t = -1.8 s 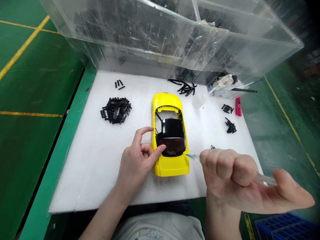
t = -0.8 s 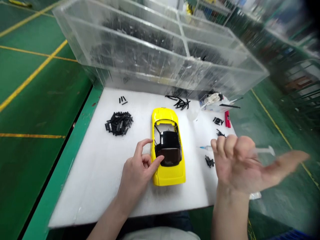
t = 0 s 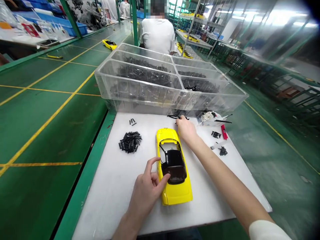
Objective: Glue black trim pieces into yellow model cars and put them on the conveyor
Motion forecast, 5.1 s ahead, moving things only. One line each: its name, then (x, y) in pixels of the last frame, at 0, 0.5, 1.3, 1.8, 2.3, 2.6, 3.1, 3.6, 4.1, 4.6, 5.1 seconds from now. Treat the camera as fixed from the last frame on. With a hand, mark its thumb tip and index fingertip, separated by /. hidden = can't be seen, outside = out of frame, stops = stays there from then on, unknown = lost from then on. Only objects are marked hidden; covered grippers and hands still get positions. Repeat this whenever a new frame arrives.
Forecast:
white squeeze glue bottle: (193, 131) (193, 131) (193, 131) (193, 131) (193, 131) (193, 131) (193, 131) (198, 131) (208, 132) (208, 141) (202, 142)
curved black trim strip: (178, 118) (185, 130) (179, 190) (175, 185) (176, 185) stops
left hand: (168, 173)/(161, 161) (163, 171)/(159, 163) (168, 186)/(168, 191) (167, 180)/(158, 168) (169, 180)/(159, 165) (169, 180)/(158, 163) (154, 155)/(149, 140) (164, 160)/(165, 167) (162, 163)/(160, 154) (159, 197)/(159, 164) (160, 199)/(158, 165)
right hand: (182, 125)/(177, 125) (183, 135)/(182, 131) (194, 195)/(186, 195) (186, 188)/(178, 187) (196, 190)/(186, 184) (190, 154)/(187, 146) (185, 155)/(183, 169) (196, 134)/(198, 129) (207, 130)/(208, 130) (199, 134)/(207, 146) (194, 135)/(204, 149)

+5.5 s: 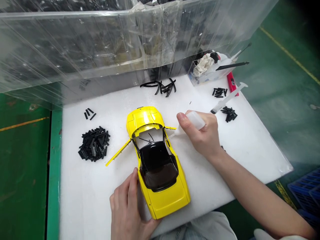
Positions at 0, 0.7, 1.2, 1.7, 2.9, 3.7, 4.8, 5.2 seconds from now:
white squeeze glue bottle: (193, 121) (195, 124) (203, 121) (198, 122) (132, 163) (163, 138) (184, 104) (184, 104)
left hand: (153, 201)/(136, 172) (153, 200)/(136, 171) (150, 200)/(135, 170) (153, 198)/(137, 172) (159, 199)/(137, 174) (159, 199)/(137, 174) (156, 194)/(134, 176) (154, 193)/(136, 172)
right hand: (178, 115)/(196, 133) (179, 117)/(198, 136) (187, 112)/(207, 133) (182, 100)/(200, 135) (117, 153)/(134, 175) (143, 127)/(166, 147) (195, 117)/(202, 92) (214, 144)/(214, 147)

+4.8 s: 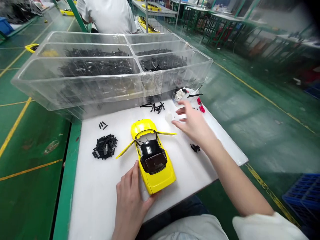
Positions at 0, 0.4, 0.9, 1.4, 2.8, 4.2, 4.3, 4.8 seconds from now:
short black trim piece: hidden (196, 144) (205, 165) (201, 177) (158, 140) (159, 142) (160, 141) hidden
left hand: (152, 183)/(137, 160) (150, 183)/(138, 159) (183, 172)/(190, 188) (194, 173)/(197, 190) (129, 159)/(130, 157) (157, 138)/(160, 135) (157, 138)/(160, 136) (159, 138)/(164, 136)
right hand: (175, 122)/(177, 108) (192, 143)/(193, 146) (207, 160)/(203, 160) (207, 174)/(201, 173) (159, 142)/(156, 142) (163, 144)/(160, 146) stops

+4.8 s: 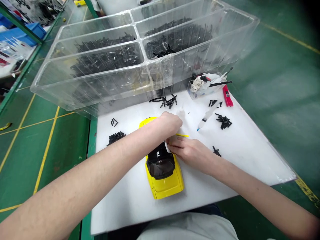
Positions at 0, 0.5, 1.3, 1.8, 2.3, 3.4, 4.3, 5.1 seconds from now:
yellow model car: (161, 157) (159, 158) (157, 159) stops
short black trim piece: hidden (120, 136) (141, 183) (145, 185) (141, 166) (146, 152) stops
left hand: (168, 139)/(174, 137) (120, 135)/(122, 136) (140, 179)/(130, 188) (143, 186)/(142, 188) (137, 169)/(142, 168) (146, 154)/(148, 149) (147, 155)/(144, 152) (147, 155)/(143, 154)
right hand: (174, 148)/(169, 148) (172, 149)/(176, 155) (145, 160)/(145, 166) (141, 191)/(142, 192) (173, 158)/(166, 157) (173, 159)/(165, 159) (141, 147)/(136, 143) (146, 147)/(138, 149)

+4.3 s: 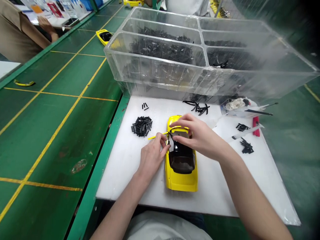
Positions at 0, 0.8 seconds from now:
right hand: (176, 136)/(170, 131) (171, 139)/(166, 137)

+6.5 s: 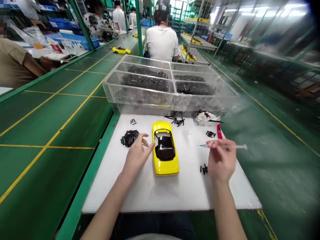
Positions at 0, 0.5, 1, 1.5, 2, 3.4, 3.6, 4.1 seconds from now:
clear syringe with blue tip: (223, 146) (180, 150) (173, 149) (172, 149) (183, 150) (180, 148) (185, 143) hidden
left hand: (154, 143)/(151, 136) (158, 151)/(152, 144) (159, 151)/(153, 146) (159, 151)/(154, 146) (159, 151)/(152, 145) (159, 151)/(152, 147) (159, 151)/(152, 147) (157, 155)/(151, 152)
right hand: (221, 144)/(218, 144) (202, 146)/(190, 162) (191, 146)/(185, 159) (189, 147)/(184, 160) (205, 149)/(199, 162) (196, 148)/(195, 161) (208, 141)/(199, 157) (179, 123)/(177, 122)

